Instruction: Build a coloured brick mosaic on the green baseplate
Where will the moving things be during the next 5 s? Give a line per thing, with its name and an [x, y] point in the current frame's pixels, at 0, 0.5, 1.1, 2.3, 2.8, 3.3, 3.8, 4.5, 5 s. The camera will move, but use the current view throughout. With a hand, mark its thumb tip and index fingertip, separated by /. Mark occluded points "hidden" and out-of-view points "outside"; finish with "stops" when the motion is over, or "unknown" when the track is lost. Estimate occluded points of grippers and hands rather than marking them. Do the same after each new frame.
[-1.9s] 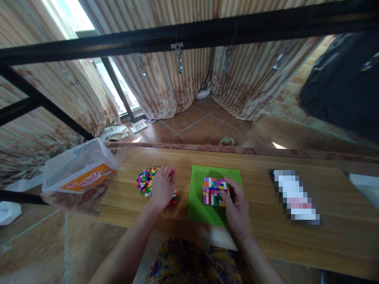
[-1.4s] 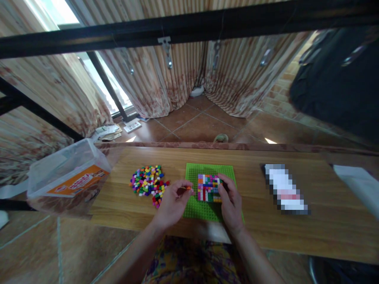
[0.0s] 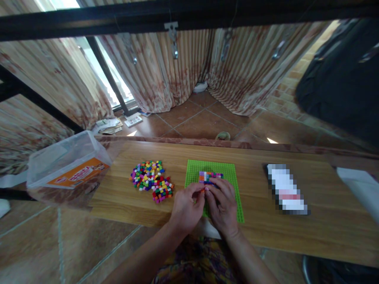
small orange brick: [204, 189] hidden hidden [195, 190] [201, 185] [204, 185] [202, 186] hidden hidden
left hand: [203, 193]/[208, 188] [203, 196]/[210, 190] [202, 197]/[211, 190] [195, 193]/[202, 190] [200, 190]/[204, 189] [204, 188]/[207, 188] [203, 190]/[205, 187] [203, 187]/[204, 186] [190, 189]/[193, 185]
right hand: [209, 193]/[205, 188] [208, 192]/[206, 188] [214, 190]/[214, 181] [218, 188]/[221, 177] [220, 188]/[222, 178] [219, 188]/[221, 178] [210, 188]/[219, 175] [210, 188]/[218, 176] [213, 188]/[219, 176]

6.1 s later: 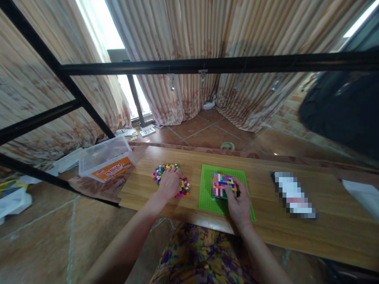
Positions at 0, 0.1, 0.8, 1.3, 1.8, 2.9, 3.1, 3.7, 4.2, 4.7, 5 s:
left hand: [179, 179]/[182, 181] [181, 178]/[184, 179] [214, 188]/[213, 188] [217, 190]/[215, 191] [216, 190]/[214, 190] [217, 183]/[215, 190] [217, 183]/[215, 190] [213, 183]/[213, 191] [176, 187]/[177, 188] [175, 198]/[177, 196] [173, 196]/[177, 197]

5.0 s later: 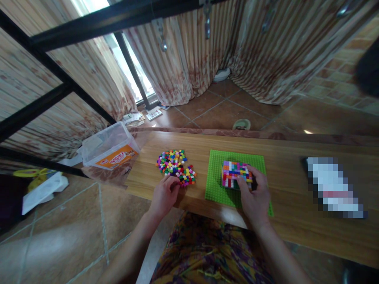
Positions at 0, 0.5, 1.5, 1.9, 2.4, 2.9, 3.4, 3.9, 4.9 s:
small pink brick: hidden [184, 182] [229, 176] [228, 177] [227, 175] [226, 174] [224, 176] stops
left hand: [177, 185]/[181, 185] [193, 178]/[195, 180] [229, 180]/[232, 180] [227, 180]/[231, 179] [224, 176]/[227, 176] [225, 176]/[227, 175] [214, 178]/[218, 177] [178, 183]/[182, 182] [173, 180]/[174, 181]
right hand: [240, 177]/[246, 167] [240, 177]/[246, 167] [238, 177]/[245, 166] [233, 179]/[243, 165] stops

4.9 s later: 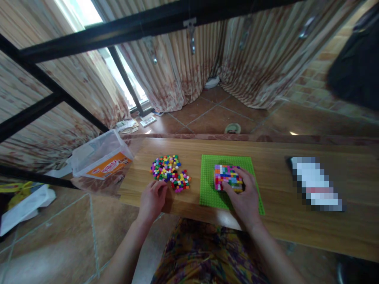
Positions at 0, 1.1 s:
left hand: [167, 186]/[169, 187] [223, 184]/[224, 183]

